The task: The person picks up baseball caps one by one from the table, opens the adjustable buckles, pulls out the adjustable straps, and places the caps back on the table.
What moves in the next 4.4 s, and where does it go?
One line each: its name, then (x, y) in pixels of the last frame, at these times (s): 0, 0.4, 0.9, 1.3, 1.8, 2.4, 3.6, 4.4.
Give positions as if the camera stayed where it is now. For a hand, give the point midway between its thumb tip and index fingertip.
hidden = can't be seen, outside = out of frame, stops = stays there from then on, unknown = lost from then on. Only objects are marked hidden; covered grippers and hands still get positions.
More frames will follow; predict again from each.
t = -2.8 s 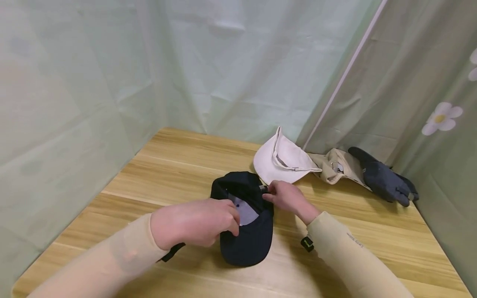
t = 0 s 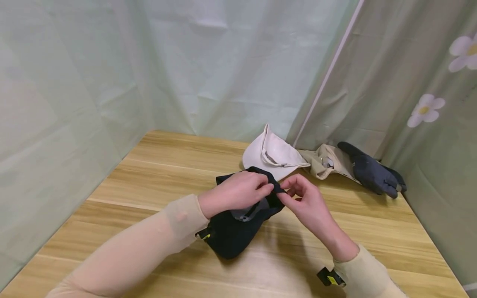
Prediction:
left hand: (259, 192) (257, 191) (256, 191) (257, 190) (251, 185) (255, 185) (248, 185) (241, 185)
right hand: (271, 191) (274, 193) (275, 197) (274, 197) (279, 197) (275, 191) (270, 184) (271, 185)

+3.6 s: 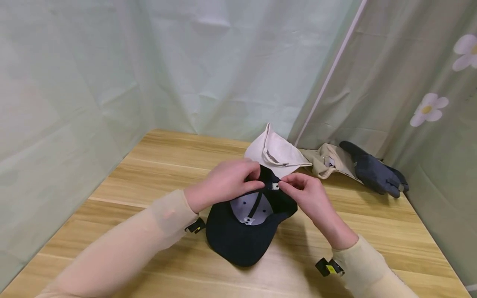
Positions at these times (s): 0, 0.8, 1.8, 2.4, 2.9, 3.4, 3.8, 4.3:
left hand: (249, 184) (242, 184) (236, 171) (237, 171) (236, 171) (239, 171) (255, 187) (244, 180)

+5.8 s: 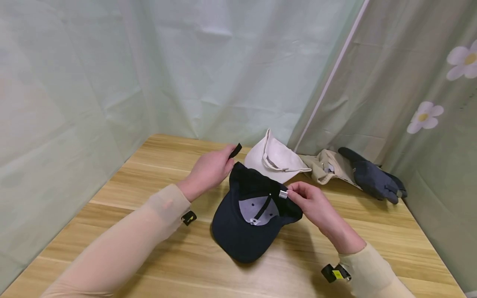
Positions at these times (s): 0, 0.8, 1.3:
left hand: (224, 154) (236, 164) (227, 181)

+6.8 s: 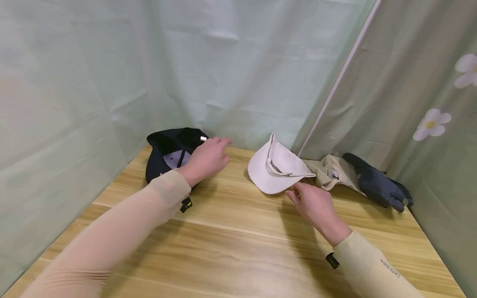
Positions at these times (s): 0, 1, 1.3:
left hand: (221, 148) (238, 160) (240, 166)

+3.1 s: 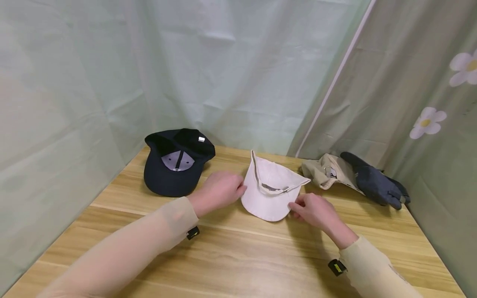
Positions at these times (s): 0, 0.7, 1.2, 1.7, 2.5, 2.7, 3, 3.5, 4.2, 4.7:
white baseball cap: (271, 188) (267, 199) (268, 199) (269, 200) (269, 200) (269, 201) (269, 200) (262, 198) stops
left hand: (232, 190) (223, 202) (234, 198) (260, 200) (273, 203) (275, 204) (273, 205) (271, 199) (276, 194) (271, 192)
right hand: (283, 210) (282, 222) (284, 219) (291, 199) (287, 198) (287, 201) (287, 202) (282, 202) (279, 191) (280, 192)

